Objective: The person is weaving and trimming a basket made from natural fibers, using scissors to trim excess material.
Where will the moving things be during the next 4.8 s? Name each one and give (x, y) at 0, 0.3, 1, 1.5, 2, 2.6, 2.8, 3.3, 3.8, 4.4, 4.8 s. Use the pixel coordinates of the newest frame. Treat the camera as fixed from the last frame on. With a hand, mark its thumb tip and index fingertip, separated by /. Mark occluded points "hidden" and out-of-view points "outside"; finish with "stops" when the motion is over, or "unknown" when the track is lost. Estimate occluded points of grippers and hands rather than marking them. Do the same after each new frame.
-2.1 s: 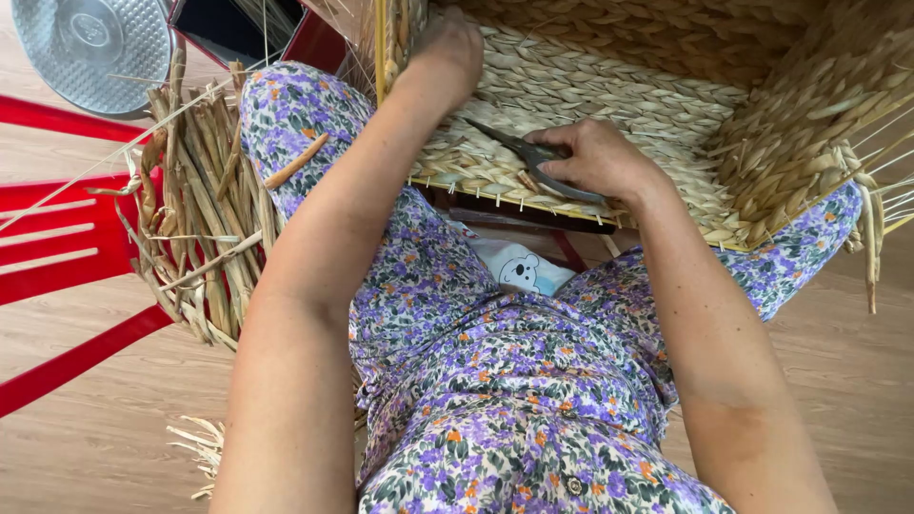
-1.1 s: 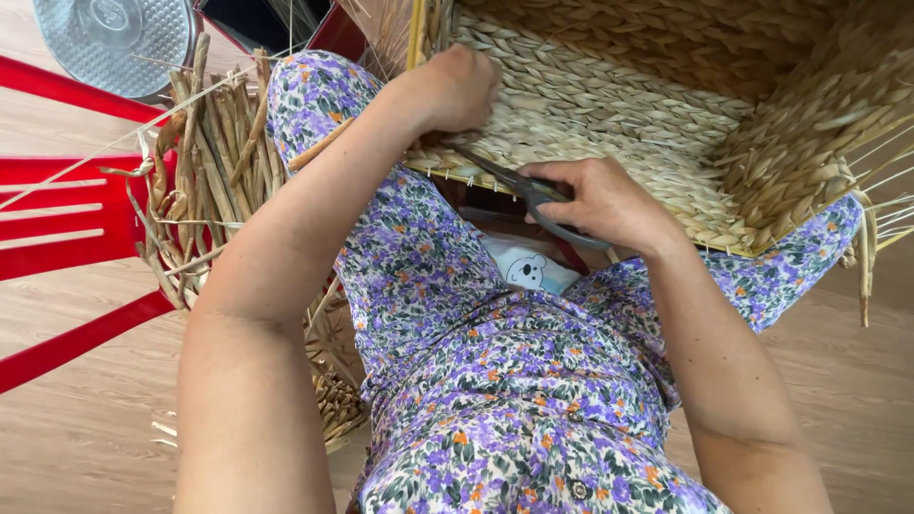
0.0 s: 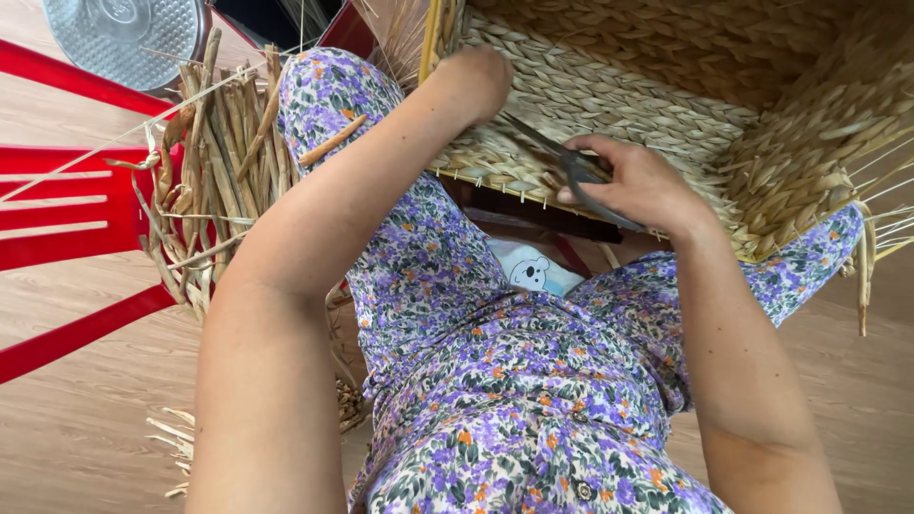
dark metal scissors: (571, 163) (546, 163) (522, 156) (524, 165) (508, 162) (500, 164) (503, 166) (584, 153) (654, 241) (658, 241) (688, 258)
woven rectangular basket: (643, 107) (642, 107) (641, 107) (642, 106) (642, 103) (644, 104) (645, 104) (649, 104) (656, 113) stops
dried fiber offcut: hidden hidden hidden hidden hidden hidden hidden hidden (577, 179) (559, 57) (233, 9)
left hand: (488, 91)/(487, 80) (480, 108)/(484, 90) (483, 105)/(485, 89) (477, 114)/(482, 82) (466, 123)/(472, 100) (469, 119)/(473, 97) (471, 125)/(474, 94) (509, 79)/(502, 72) (569, 182)/(562, 166) (550, 48)/(551, 54) outside
right hand: (561, 197)/(568, 155) (545, 200)/(549, 153) (519, 178)/(520, 142) (522, 205)/(523, 151) (503, 192)/(500, 145) (500, 191)/(496, 146) (502, 195)/(497, 151) (568, 190)/(581, 131) (646, 288)/(651, 224) (652, 277)/(656, 223) (674, 290)/(688, 238)

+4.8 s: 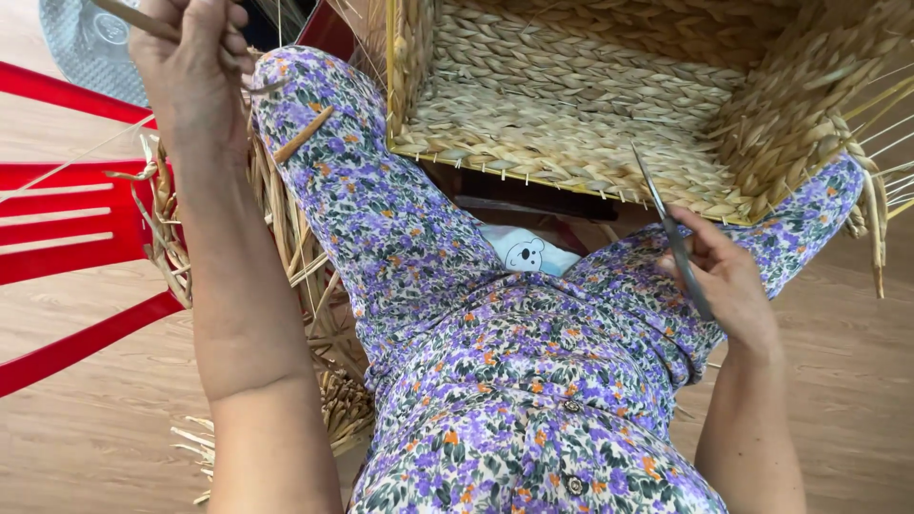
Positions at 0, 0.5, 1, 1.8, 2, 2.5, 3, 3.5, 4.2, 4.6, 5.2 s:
dark metal scissors: (671, 233) (654, 234) (634, 237) (565, 188) (555, 177) (540, 174) (645, 234) (748, 199) (686, 217) (670, 205) (632, 158)
woven rectangular basket: (614, 89) (614, 89) (608, 89) (603, 91) (601, 90) (598, 86) (596, 79) (596, 79) (569, 83) (576, 82) (580, 81)
left hand: outside (413, 61)/(416, 25) (488, 127)/(479, 124) (489, 132)/(475, 131) (488, 129)/(474, 125) (490, 132)/(478, 122) (452, 92)/(446, 94) (438, 62)/(449, 40) (555, 125)/(558, 120) (565, 111)/(559, 109) (568, 110)/(574, 101)
right hand: (659, 266)/(670, 212) (639, 274)/(651, 212) (626, 272)/(633, 216) (570, 224)/(569, 169) (560, 210)/(558, 162) (546, 205)/(540, 158) (638, 253)/(646, 201) (727, 214)/(770, 171) (667, 237)/(691, 200) (652, 232)/(682, 189) (637, 180)/(647, 147)

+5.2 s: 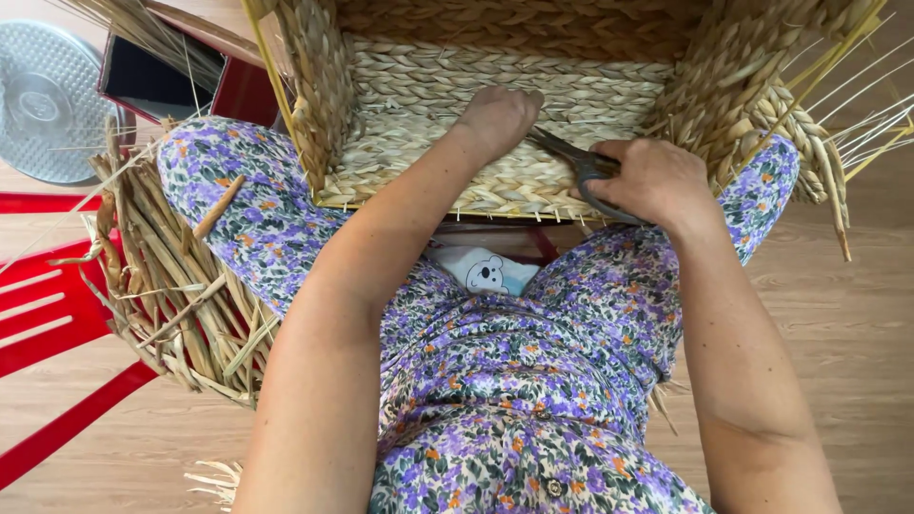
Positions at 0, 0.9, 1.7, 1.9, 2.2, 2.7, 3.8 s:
dark metal scissors: (583, 164) (801, 156) (718, 205) (619, 187) (567, 168) (519, 146) (615, 162)
left hand: (518, 117)/(523, 106) (268, 98)/(240, 58) (491, 114)/(504, 117) (493, 121)/(489, 114) (482, 106)/(483, 94) (481, 99)/(476, 96) (530, 114)/(531, 105)
right hand: (589, 187)/(597, 149) (785, 128)/(842, 84) (696, 197)/(744, 151) (599, 216)/(622, 172) (573, 194)/(576, 151) (520, 166)/(528, 135) (602, 178)/(616, 164)

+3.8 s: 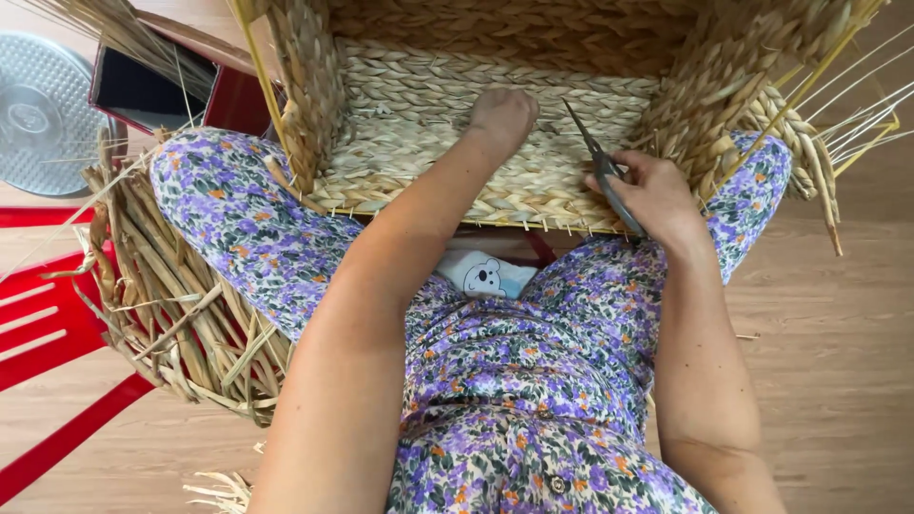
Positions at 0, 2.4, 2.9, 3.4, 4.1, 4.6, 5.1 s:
dark metal scissors: (603, 166) (610, 260) (585, 241) (576, 243) (607, 227) (585, 213) (586, 216)
woven rectangular basket: (514, 97) (518, 134) (528, 117) (532, 120) (534, 116) stops
left hand: (519, 119)/(520, 111) (523, 79)/(526, 47) (514, 179)/(505, 167) (525, 145)/(519, 148) (563, 158)/(553, 152) (562, 151)/(559, 149) (551, 166)/(540, 148)
right hand: (590, 181)/(604, 167) (593, 287)/(617, 232) (579, 281)/(592, 220) (578, 268)/(576, 225) (600, 262)/(626, 213) (575, 244)/(605, 213) (578, 248)/(611, 222)

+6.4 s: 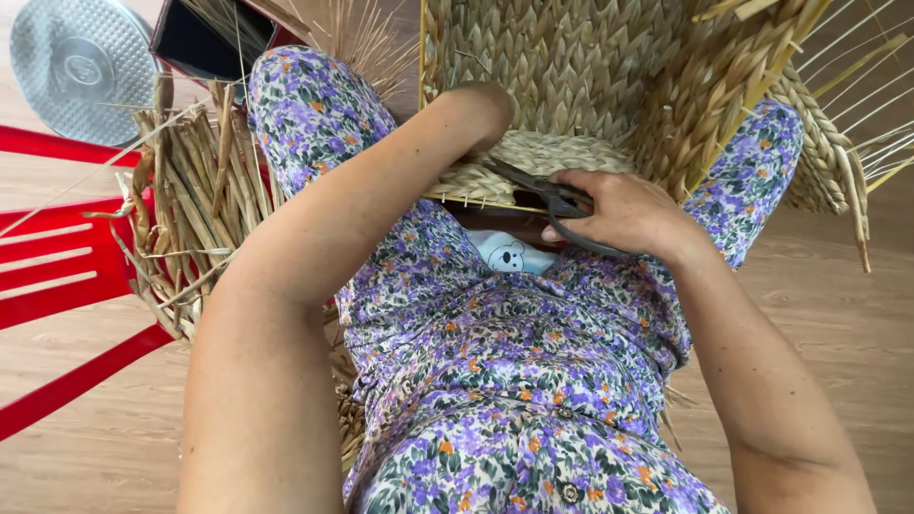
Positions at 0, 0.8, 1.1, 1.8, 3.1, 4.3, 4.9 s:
dark metal scissors: (551, 196) (516, 184) (515, 185) (555, 164) (533, 165) (532, 161) (525, 159)
left hand: (465, 144)/(477, 133) (459, 142)/(467, 137) (462, 133)/(471, 128) (493, 110)/(491, 85) (482, 124)/(487, 110) (481, 108)/(479, 94) (474, 115)/(473, 101)
right hand: (546, 239)/(559, 180) (524, 215)/(519, 166) (526, 214)/(518, 169) (536, 185)/(544, 149) (538, 188)/(536, 150) (542, 181)/(535, 145) (516, 192)/(530, 147)

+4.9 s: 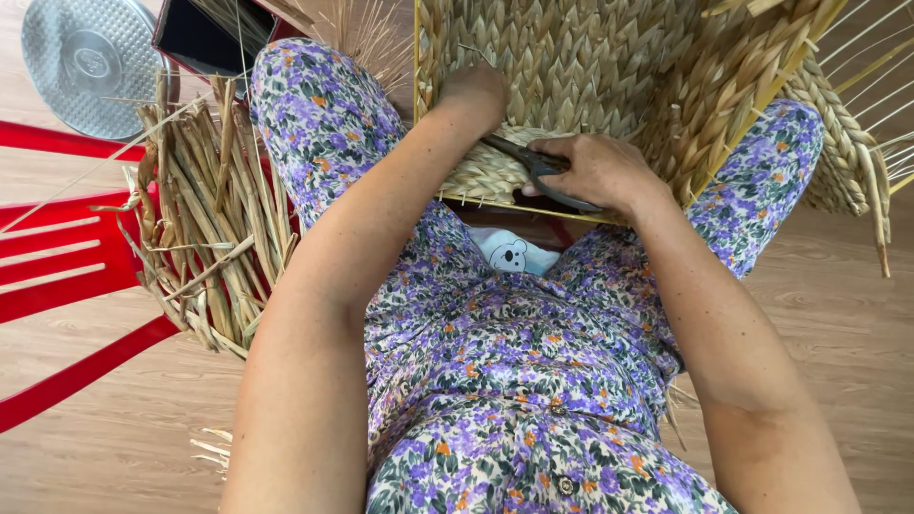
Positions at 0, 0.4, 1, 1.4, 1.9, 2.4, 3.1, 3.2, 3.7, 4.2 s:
dark metal scissors: (534, 163) (554, 161) (552, 158) (552, 156) (546, 163) (515, 163) (505, 164) (505, 163) (537, 161) (516, 144)
left hand: (483, 114)/(482, 100) (496, 95)/(494, 87) (500, 115)/(497, 103) (503, 106)/(503, 97) (485, 104)/(486, 93) (479, 111)/(480, 100) (483, 91)/(484, 80) (483, 85)/(485, 74) (479, 90)/(474, 80) (483, 76)/(481, 66)
right hand: (524, 196)/(540, 149) (542, 190)/(557, 145) (557, 182)/(556, 142) (559, 178)/(555, 141) (544, 205)/(551, 149) (508, 199)/(518, 145) (500, 185)/(501, 152) (501, 186)/(502, 153) (528, 186)/(537, 152) (490, 123)/(502, 155)

